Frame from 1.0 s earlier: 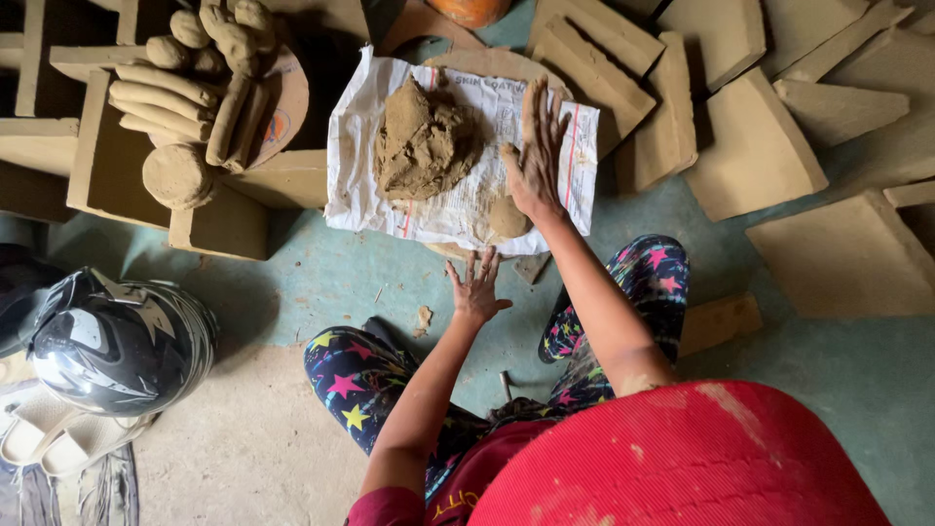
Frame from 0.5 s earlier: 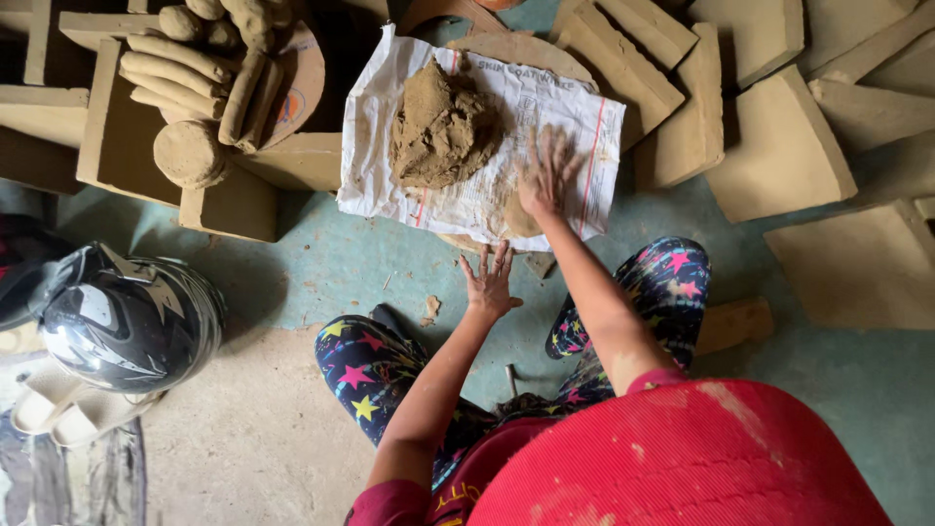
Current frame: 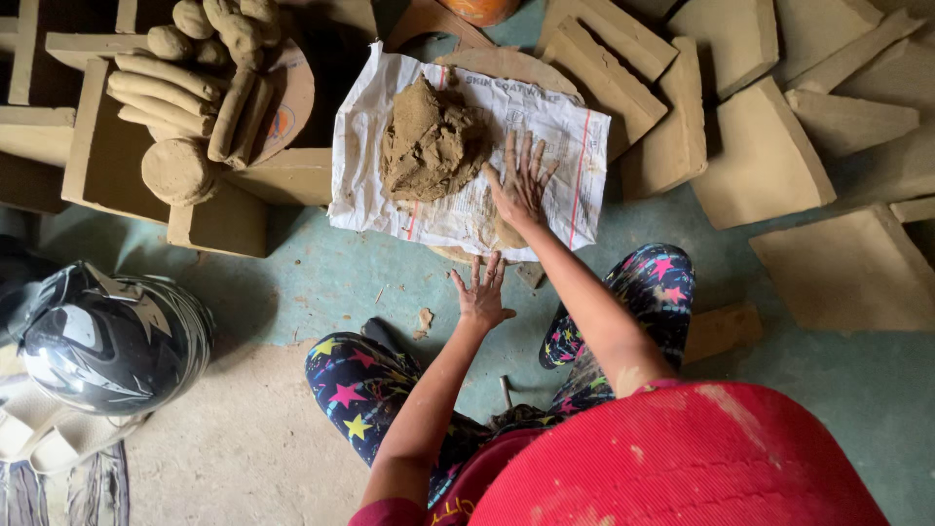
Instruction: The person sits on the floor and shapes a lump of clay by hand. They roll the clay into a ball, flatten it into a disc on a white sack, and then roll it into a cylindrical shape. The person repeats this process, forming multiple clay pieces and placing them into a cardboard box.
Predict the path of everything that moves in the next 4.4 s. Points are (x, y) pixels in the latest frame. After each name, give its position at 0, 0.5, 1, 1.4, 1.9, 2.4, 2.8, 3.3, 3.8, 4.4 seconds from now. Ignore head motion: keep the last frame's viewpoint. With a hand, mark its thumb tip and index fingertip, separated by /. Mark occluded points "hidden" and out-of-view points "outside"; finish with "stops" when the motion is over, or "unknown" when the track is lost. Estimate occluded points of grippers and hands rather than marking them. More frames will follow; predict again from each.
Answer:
small round clay disc: (511, 229) (517, 227) (512, 225) (510, 232) (494, 222) (503, 218) (560, 237) (513, 206) (510, 209) (505, 217)
left hand: (515, 312)/(502, 256) (519, 315)/(505, 258) (520, 315)/(505, 259) (520, 309)/(507, 263) (472, 256)/(464, 219) (475, 256)/(462, 219) (478, 257)/(464, 220) (500, 295)/(493, 242) (505, 300)/(494, 244) (508, 299)/(494, 243)
right hand: (484, 165)/(512, 128) (535, 172)/(528, 131) (513, 176)/(516, 136) (489, 195)/(515, 159) (480, 240)/(489, 201) (490, 243)/(502, 203) (560, 230)/(578, 207) (527, 203)/(530, 178) (507, 160)/(523, 120) (478, 196)/(497, 152)

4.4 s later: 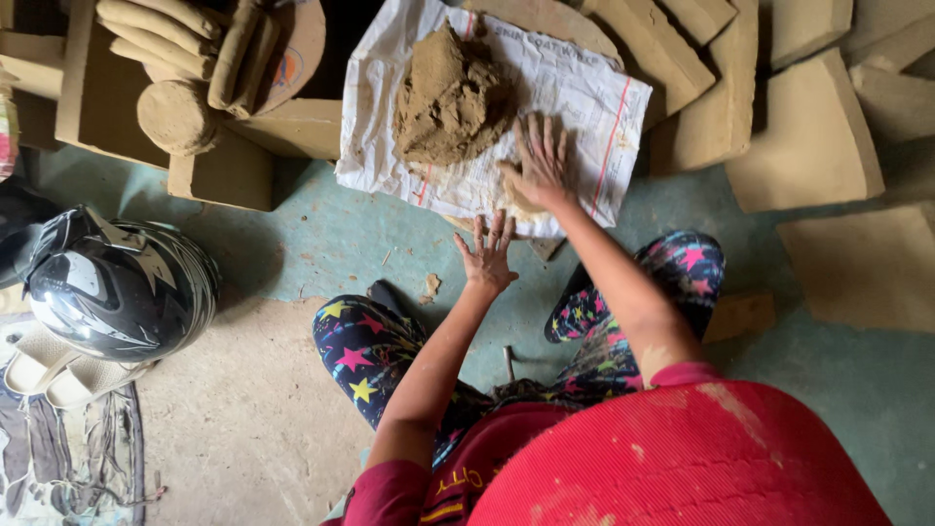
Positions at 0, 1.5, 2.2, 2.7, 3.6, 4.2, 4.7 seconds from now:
small round clay disc: (524, 190) (516, 186) (534, 183) (543, 171) (532, 183) (530, 179) (525, 180)
right hand: (496, 164)/(520, 116) (517, 218)/(509, 161) (519, 139)/(516, 131) (444, 94)/(460, 49) (546, 133)/(549, 121) (529, 146)/(533, 140) (511, 169)/(526, 149)

